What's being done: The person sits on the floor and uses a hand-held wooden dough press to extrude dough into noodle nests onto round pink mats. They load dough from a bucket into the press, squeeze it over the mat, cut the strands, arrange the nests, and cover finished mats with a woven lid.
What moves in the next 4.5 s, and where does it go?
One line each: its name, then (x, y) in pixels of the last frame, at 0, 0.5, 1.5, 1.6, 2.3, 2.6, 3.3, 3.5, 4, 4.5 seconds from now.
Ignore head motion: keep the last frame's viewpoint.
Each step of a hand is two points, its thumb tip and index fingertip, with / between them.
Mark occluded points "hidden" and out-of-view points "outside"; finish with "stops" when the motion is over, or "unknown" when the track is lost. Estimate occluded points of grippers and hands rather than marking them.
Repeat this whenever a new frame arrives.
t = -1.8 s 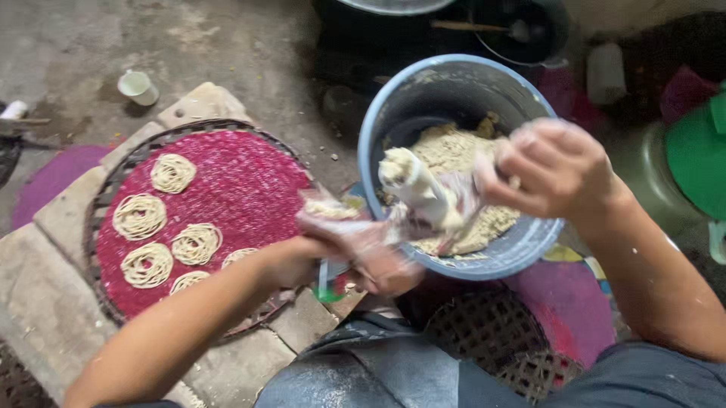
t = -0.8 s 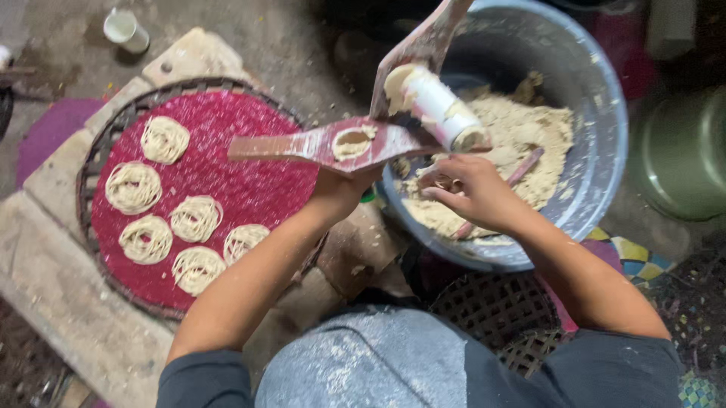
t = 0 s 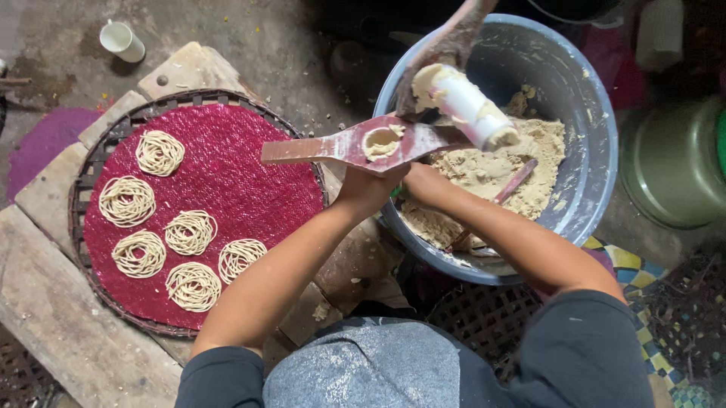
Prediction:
wooden dough press: (391, 138) (384, 138) (396, 161) (397, 163) (391, 163) (364, 162) (274, 236) (253, 243) (245, 257) (240, 248)
lump of dough: hidden hidden hidden hidden hidden (416, 213) (271, 270) (254, 272) (235, 290) (221, 278)
left hand: (408, 164)/(400, 146) (401, 160)/(395, 138) (417, 163)/(408, 138) (421, 165)/(410, 137) (420, 173)/(404, 145) (382, 170)/(373, 143) (308, 245)/(275, 213) (291, 253)/(264, 229) (283, 255)/(251, 219) (261, 240)/(218, 199)
right hand: (396, 187)/(380, 169) (387, 196)/(379, 175) (378, 143)/(369, 156) (393, 161)/(378, 170) (367, 183)/(351, 174) (412, 224)/(410, 218) (286, 268)/(269, 249) (270, 272)/(268, 244) (258, 302)/(215, 292) (244, 315)/(198, 263)

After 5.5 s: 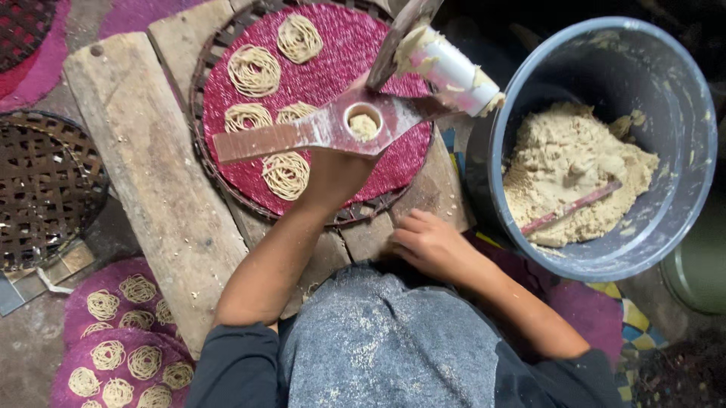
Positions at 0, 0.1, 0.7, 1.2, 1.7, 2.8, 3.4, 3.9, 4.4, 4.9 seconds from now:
wooden dough press: (369, 118) (359, 115) (381, 202) (342, 220) (362, 107) (285, 114) (291, 109) (297, 105) (323, 86) (329, 69)
round woven bamboo tray: (312, 108) (312, 108) (312, 108) (312, 108) (315, 94) (287, 76) stops
round pink mesh mat: (318, 108) (318, 108) (318, 108) (318, 108) (314, 92) (284, 79) stops
lump of dough: (363, 125) (353, 126) (364, 207) hidden hidden hidden hidden hidden hidden hidden
left hand: (385, 133)/(378, 114) (379, 132)/(366, 99) (392, 234)/(388, 197) (341, 244)/(327, 221) (213, 178)/(177, 180) (152, 65)/(153, 23) (134, 52)/(153, 50) (136, 46)/(162, 44) (220, 50)/(277, 63) (230, 72)/(249, 49)
right hand: (401, 247)/(395, 238) (452, 223)/(439, 209) (525, 108)/(438, 124) (365, 264)/(350, 178) (396, 208)/(359, 158) (353, 100)/(349, 172) (356, 109)/(357, 136) (357, 108)/(368, 143) (366, 97)/(371, 125) (377, 78)/(368, 123)

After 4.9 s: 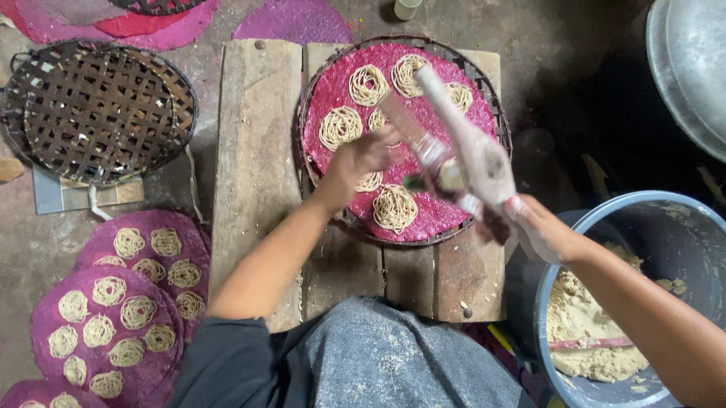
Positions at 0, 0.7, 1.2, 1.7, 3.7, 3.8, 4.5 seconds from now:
wooden dough press: (467, 170) (459, 132) (463, 123) (473, 118) (510, 174) (511, 175) (523, 124)
left hand: (405, 152)/(415, 132) (368, 49)/(388, 61) (373, 37)/(394, 51) (408, 85)/(427, 110) (474, 180)/(469, 165) (474, 185)/(469, 168) (443, 28)/(481, 53)
right hand: (512, 200)/(476, 221) (494, 146)/(494, 191) (495, 139)/(491, 172) (504, 135)/(491, 159) (548, 195)/(525, 201) (551, 195)/(528, 199) (552, 141)/(538, 182)

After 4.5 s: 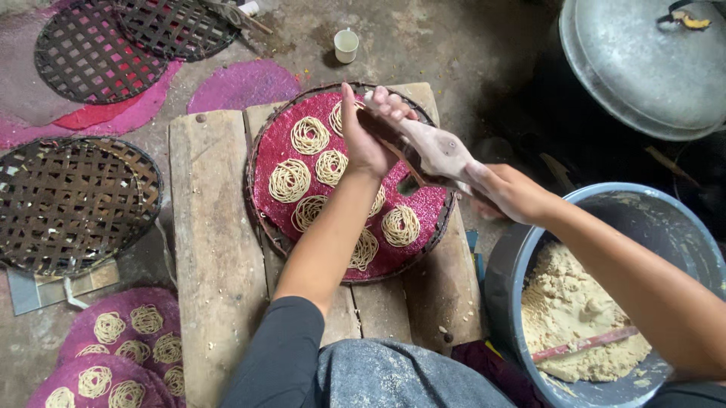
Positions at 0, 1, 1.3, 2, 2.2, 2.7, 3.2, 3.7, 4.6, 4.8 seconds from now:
wooden dough press: (437, 153) (443, 133) (452, 135) (511, 163) (527, 209) (443, 245) (434, 260) (453, 244) (483, 237) (501, 261)
round red-pink mesh mat: hidden hidden hidden hidden hidden outside outside outside outside (213, 170)
left hand: (338, 83)/(377, 99) (355, 77)/(384, 92) (388, 88)/(428, 116) (312, 168)/(314, 136) (137, 210)/(133, 187) (86, 329)/(80, 316) (211, 399)/(205, 382) outside/(207, 401) (130, 310)/(129, 294) (258, 216)/(279, 186)
right hand: (471, 163)/(472, 202) (471, 143)/(479, 162) (481, 148)/(478, 166) (533, 199)/(508, 201) (546, 244)/(502, 238) (471, 273)/(418, 255) (459, 277)/(413, 261) (468, 315)/(422, 289) (481, 280)/(437, 251) (498, 302)/(457, 264)

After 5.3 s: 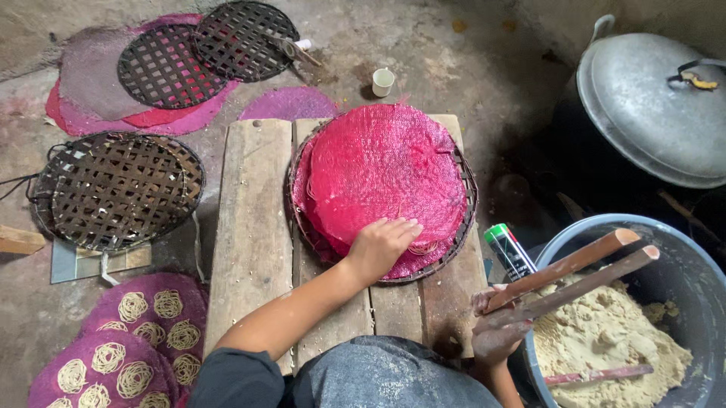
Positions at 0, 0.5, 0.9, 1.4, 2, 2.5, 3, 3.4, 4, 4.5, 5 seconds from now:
wooden dough press: (544, 292) (444, 286) (455, 374) (558, 319) (568, 328) (568, 291) (575, 303) (581, 309) (556, 290) stops
round red-pink mesh mat: (386, 184) (378, 205) stops
left hand: (402, 240)/(416, 227) (424, 305)/(424, 259) (472, 365)/(460, 356) (520, 316)/(538, 327) (540, 349)/(549, 344) (557, 324)/(557, 316) (582, 327)/(589, 308) (596, 323)/(611, 291) (571, 314)/(579, 279) (580, 315)/(589, 274) (572, 306)/(578, 266)
right hand: (533, 328)/(498, 288) (455, 328)/(460, 307) outside/(509, 370) outside (623, 363)/(669, 346) (607, 325)/(615, 319) (535, 312)/(530, 302) (521, 303)/(519, 295) (654, 344)/(653, 331) (598, 356)/(599, 346) (503, 313)/(498, 306)

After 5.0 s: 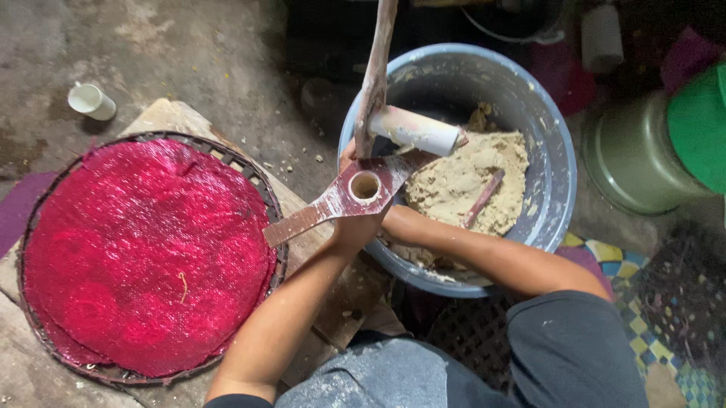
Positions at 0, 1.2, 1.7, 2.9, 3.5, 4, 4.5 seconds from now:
wooden dough press: (368, 181) (381, 181) (359, 174) (248, 232) (244, 237) outside (100, 363)
lump of dough: hidden hidden (416, 228) (236, 261) (224, 250) hidden hidden
left hand: (389, 183)/(363, 144) (402, 181)/(385, 144) (381, 173)/(361, 146) (253, 219)/(206, 177) (273, 281)/(277, 252) (211, 405)/(177, 389) (163, 399)/(155, 346)
right hand: (369, 221)/(361, 217) (333, 168)/(316, 169) (418, 236)/(411, 226) (265, 273)/(241, 265) (360, 192)/(344, 127) (167, 391)/outside (91, 403)/(131, 314)

